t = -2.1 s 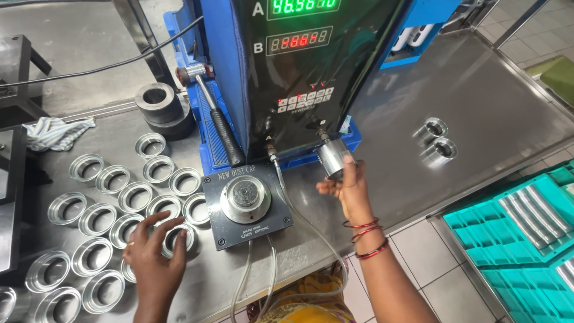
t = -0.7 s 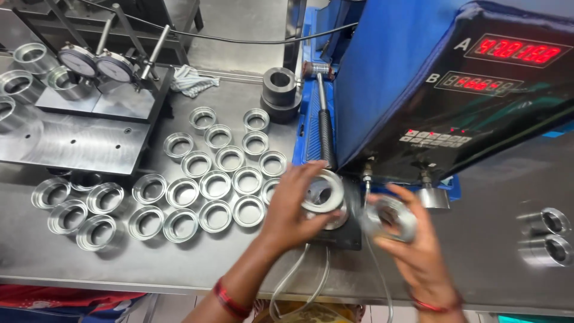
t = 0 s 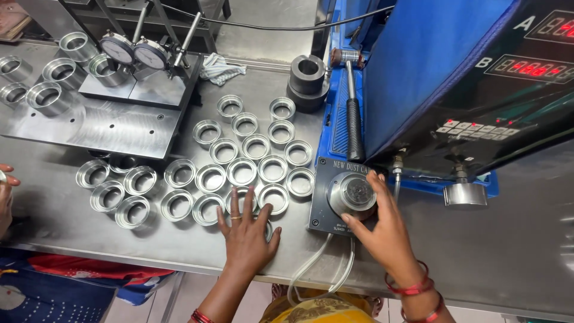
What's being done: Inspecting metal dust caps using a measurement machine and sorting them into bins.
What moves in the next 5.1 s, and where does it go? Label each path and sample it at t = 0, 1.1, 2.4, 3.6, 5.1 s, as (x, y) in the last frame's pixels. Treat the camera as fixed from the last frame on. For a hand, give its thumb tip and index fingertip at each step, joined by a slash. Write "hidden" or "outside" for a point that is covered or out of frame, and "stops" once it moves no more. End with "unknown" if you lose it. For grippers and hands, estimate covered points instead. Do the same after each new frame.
metal dust cap: (257, 231) hidden (259, 176) stops
metal dust cap: (356, 193) (343, 190) (365, 190) (274, 190) (244, 202)
metal dust cap: hidden (469, 224) (464, 205) (352, 192) (352, 192)
metal dust cap: outside outside outside outside (477, 210)
left hand: (277, 231)/(271, 204) (289, 201)/(284, 186) (381, 214)/(366, 161) (284, 207)/(288, 183) (317, 206)/(315, 187)
right hand: (346, 216)/(369, 176) (450, 226)/(496, 220) (474, 208)/(475, 203) (558, 218)/outside (466, 216)/(529, 210)

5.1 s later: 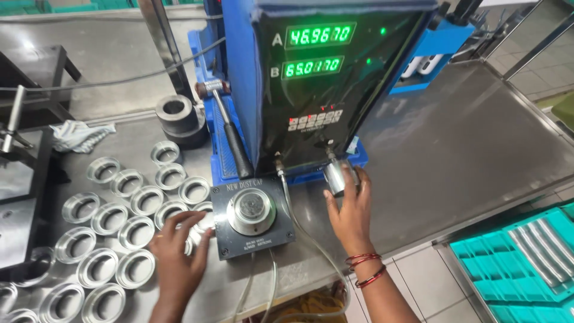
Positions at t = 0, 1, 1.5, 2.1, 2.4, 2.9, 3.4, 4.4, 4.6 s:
metal dust cap: (250, 206) (253, 192) (190, 291) (157, 293) (157, 293) (157, 293) (157, 293) hidden hidden
metal dust cap: (339, 177) (336, 212) (251, 204) (255, 197) (250, 197) (250, 197) (238, 198) hidden hidden
left hand: (211, 233)/(203, 216) (268, 212)/(246, 167) (212, 299)/(180, 264) (276, 216)/(245, 175) (192, 216)/(174, 211) (277, 209)/(235, 179) (267, 210)/(226, 176) unknown
right hand: (335, 185)/(370, 162) (343, 214)/(337, 199) (246, 226)/(242, 181) (338, 229)/(335, 211) (409, 242)/(405, 228) (430, 248)/(425, 236) (408, 227)/(403, 216) (464, 250)/(458, 237) (459, 254)/(451, 239)

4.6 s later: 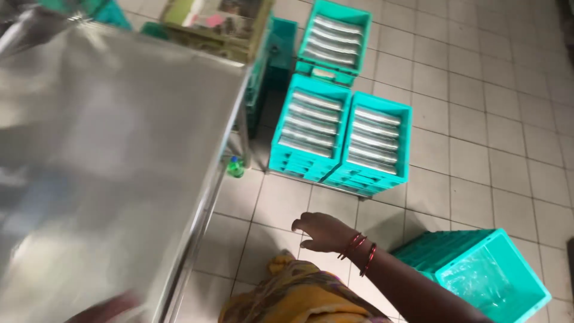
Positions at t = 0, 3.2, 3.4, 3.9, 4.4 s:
teal crate of dust caps: (312, 124) (290, 104) (260, 131) (200, 86) (208, 34)
left hand: (138, 307)/(132, 286) (218, 158)/(212, 161) (188, 181)/(188, 185) (203, 146)/(196, 161) (194, 82)/(188, 78)

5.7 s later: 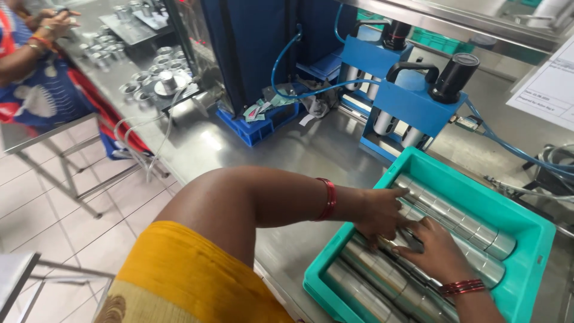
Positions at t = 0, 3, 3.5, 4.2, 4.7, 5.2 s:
metal dust cap: hidden hidden (350, 174) (280, 179) (295, 161) (295, 161)
metal dust cap: hidden hidden (371, 200) (317, 198) (324, 175) (324, 175)
left hand: (373, 250)/(382, 240) (420, 245)/(416, 226) (347, 169)/(358, 162) (282, 175)/(288, 167) (320, 175)/(327, 153) (444, 272)/(442, 263)
right hand: (394, 250)/(403, 225) (484, 268)/(492, 259) (383, 206)/(388, 197) (312, 196)/(313, 185) (454, 285)/(478, 281) (470, 293)/(480, 278)

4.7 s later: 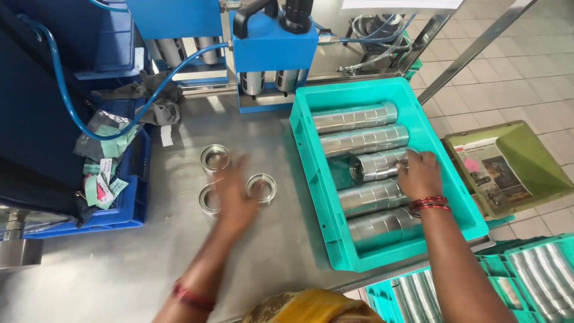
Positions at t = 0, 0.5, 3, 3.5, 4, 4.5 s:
metal dust cap: hidden hidden (259, 199) (255, 199) (223, 216) (225, 213)
left hand: (264, 184)/(253, 158) (394, 165)/(384, 159) (258, 217)/(243, 184) (257, 220)/(251, 198) (227, 240)/(213, 227) (230, 232)/(217, 222)

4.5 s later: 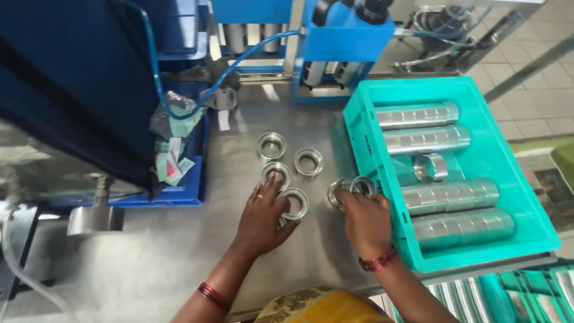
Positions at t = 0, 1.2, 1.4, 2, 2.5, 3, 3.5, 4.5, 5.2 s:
metal dust cap: (292, 204) (296, 202) (291, 201) (296, 200) (286, 202) (282, 192) (291, 192) (280, 182) (281, 182)
metal dust cap: (341, 193) (326, 174) stops
metal dust cap: (362, 188) (353, 180) stops
metal dust cap: (430, 167) (368, 252) (345, 241) (331, 214) (331, 214) (331, 214) (319, 214) (312, 186) (312, 186)
metal dust cap: hidden hidden hidden hidden (394, 168) (433, 167) (363, 224) (348, 201) (348, 201)
metal dust cap: hidden hidden hidden hidden (415, 165) (452, 160) (350, 245) (331, 231) (298, 239)
short stack of metal dust caps: hidden hidden hidden hidden hidden hidden hidden (412, 196) (436, 210)
left hand: (296, 222)/(284, 212) (309, 220)/(303, 188) (306, 211)/(300, 185) (307, 208)/(300, 186) (297, 208)/(289, 187) (325, 231)/(311, 191) (324, 236)/(311, 221) (290, 215)/(289, 194) (306, 239)/(291, 242)
right hand: (347, 208)/(334, 197) (381, 261)/(364, 234) (353, 260)/(334, 238) (427, 202)/(440, 161) (406, 169)/(431, 131) (433, 182)/(450, 140) (349, 266)/(337, 234) (411, 201)/(427, 170) (445, 229)/(446, 169)

